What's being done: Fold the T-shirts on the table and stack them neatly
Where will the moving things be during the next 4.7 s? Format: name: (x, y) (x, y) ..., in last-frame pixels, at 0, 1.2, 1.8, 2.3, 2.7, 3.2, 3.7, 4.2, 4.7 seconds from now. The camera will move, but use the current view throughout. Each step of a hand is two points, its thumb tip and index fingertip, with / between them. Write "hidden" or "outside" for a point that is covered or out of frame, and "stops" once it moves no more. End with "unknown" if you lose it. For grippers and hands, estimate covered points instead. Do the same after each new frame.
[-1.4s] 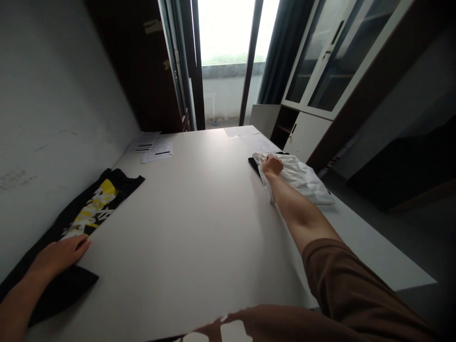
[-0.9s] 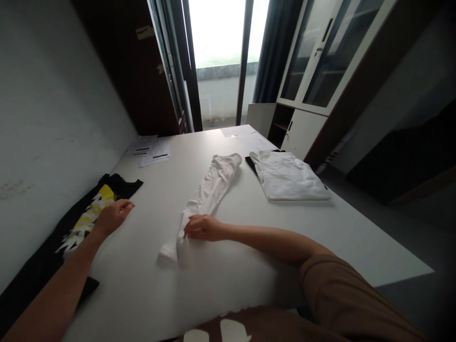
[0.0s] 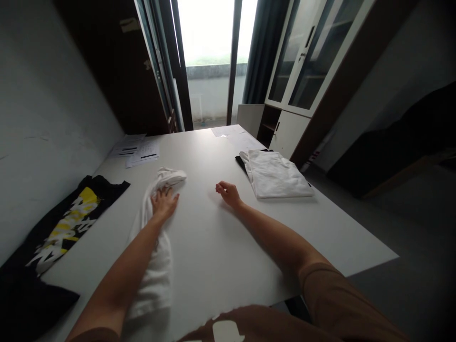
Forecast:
white T-shirt: (157, 233) (76, 216) stops
white T-shirt: (276, 175) (275, 172) (167, 241) (156, 238) (111, 258) (98, 263) stops
black T-shirt with pink lettering: (241, 163) (241, 163) (241, 163) (241, 163) (241, 163) (274, 172) (249, 165) (182, 223) (180, 214)
right hand: (218, 185)/(217, 191) (246, 159)/(245, 159) (187, 242)/(185, 245) (226, 176)/(226, 183) (234, 172)/(233, 175) (248, 166)/(252, 164) (215, 163)/(214, 165) (197, 198)/(198, 205) (249, 169)/(245, 175)

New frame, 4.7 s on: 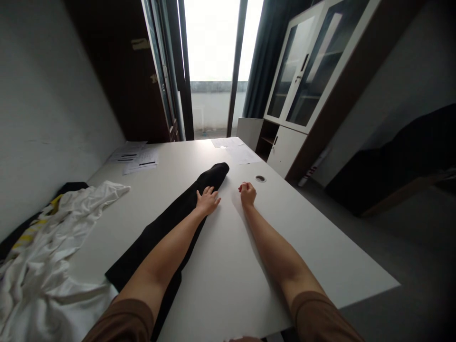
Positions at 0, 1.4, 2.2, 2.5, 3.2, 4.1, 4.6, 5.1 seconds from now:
black T-shirt with pink lettering: (173, 226) (78, 253) (70, 259) stops
left hand: (221, 199)/(220, 194) (108, 286)/(85, 312) (207, 205)/(205, 213) (174, 219)/(168, 224) (172, 219)/(169, 223) (180, 229)/(178, 209) (184, 234)/(183, 214) (184, 234)/(184, 214)
right hand: (245, 182)/(242, 188) (217, 196)/(218, 202) (219, 196)/(223, 202) (214, 204)/(215, 207) (200, 219)/(200, 221) unknown

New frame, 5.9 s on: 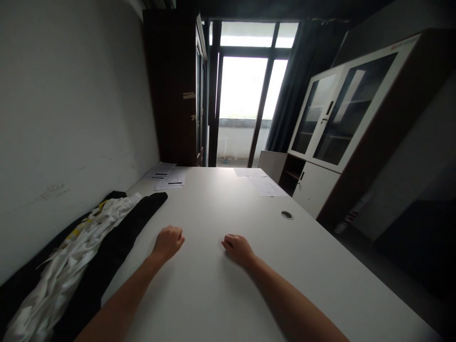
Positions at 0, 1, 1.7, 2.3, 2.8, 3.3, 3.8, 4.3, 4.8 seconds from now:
black T-shirt with pink lettering: (112, 253) (113, 243) (175, 250) (182, 252) (186, 257) (187, 258) (195, 253) (187, 265) (209, 255)
left hand: (179, 235)/(177, 241) (140, 223)/(141, 219) (209, 239)/(214, 233) (178, 241)/(181, 241) (193, 240)/(195, 236) (196, 223)/(199, 221) (229, 259)/(231, 247) (200, 243)/(203, 242) (202, 259)/(205, 256)
right hand: (224, 242)/(227, 249) (225, 243)/(224, 247) (226, 238)/(228, 244) (204, 244)/(201, 238) (208, 227)/(207, 223) (208, 225)/(206, 224) (217, 222)/(218, 218) (224, 220)/(224, 220) (246, 214)/(245, 216)

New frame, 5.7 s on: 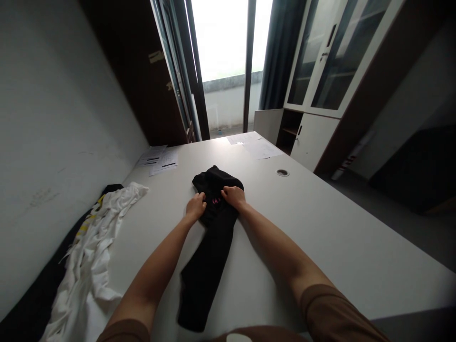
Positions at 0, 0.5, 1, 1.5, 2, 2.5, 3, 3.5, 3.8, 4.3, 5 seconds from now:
black T-shirt with pink lettering: (215, 228) (202, 212) (202, 211) (209, 216) (218, 226) (218, 224) (217, 226) (223, 226) (217, 227) (214, 225) (206, 229)
left hand: (202, 203)/(204, 200) (161, 206)/(162, 203) (201, 217)/(206, 216) (226, 236)/(226, 238) (209, 257)/(212, 259) (218, 250)/(223, 248) (246, 268)/(244, 253) (216, 219)/(218, 221) (185, 204)/(184, 200) (181, 203)/(179, 197) (178, 203)/(179, 199)
right hand: (222, 191)/(225, 194) (243, 179)/(242, 186) (225, 188)/(225, 179) (234, 184)/(235, 185) (260, 181)/(261, 178) (253, 183)/(252, 177) (253, 180)/(255, 180) (269, 173)/(270, 172) (217, 195)/(215, 195) (182, 268)/(176, 262) (154, 284)/(169, 273)

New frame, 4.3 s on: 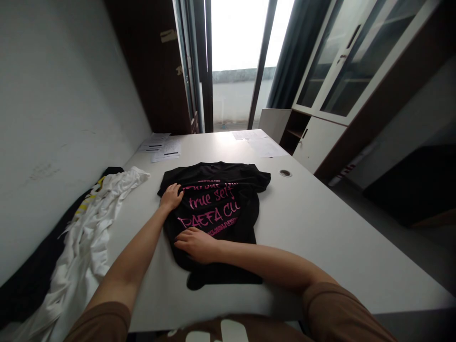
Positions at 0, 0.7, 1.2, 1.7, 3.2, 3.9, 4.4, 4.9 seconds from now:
black T-shirt with pink lettering: (214, 217) (206, 219) (203, 222) (202, 224) (206, 226) (206, 226) (204, 228) (203, 232)
left hand: (182, 192)/(181, 186) (179, 192)/(180, 188) (179, 192)/(181, 189) (179, 193)/(178, 186) (191, 193)/(189, 185) (197, 195)/(193, 186) (188, 182)/(187, 182) (170, 176)/(167, 174)
right hand: (181, 253)/(175, 247) (156, 265)/(170, 256) (148, 292)/(140, 280) (174, 255)/(171, 254) (247, 182)/(253, 175) (262, 182)/(261, 179) (259, 172)/(262, 168) (248, 171)/(250, 167)

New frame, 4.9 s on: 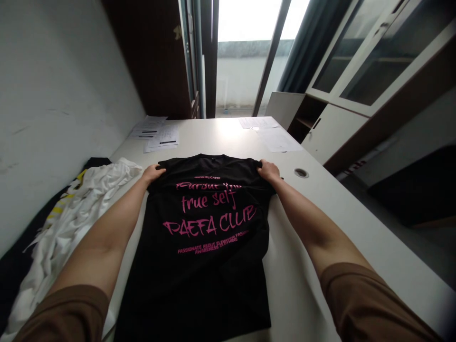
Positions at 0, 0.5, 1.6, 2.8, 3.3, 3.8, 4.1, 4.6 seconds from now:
black T-shirt with pink lettering: (204, 237) (207, 237) (205, 237) (204, 234) (205, 230) (203, 228) (204, 229) (210, 245)
left hand: (165, 171)/(162, 168) (162, 158)/(162, 161) (150, 156)/(149, 156) (192, 170)/(190, 166) (195, 164)/(189, 158) (241, 239)/(239, 224) (252, 279)/(266, 252) (284, 319)/(308, 286)
right hand: (258, 168)/(260, 164) (256, 155)/(258, 153) (269, 154)/(270, 158) (234, 171)/(236, 164) (234, 164)/(237, 158) (237, 164)/(238, 159) (247, 172)/(245, 168) (269, 198)/(269, 190)

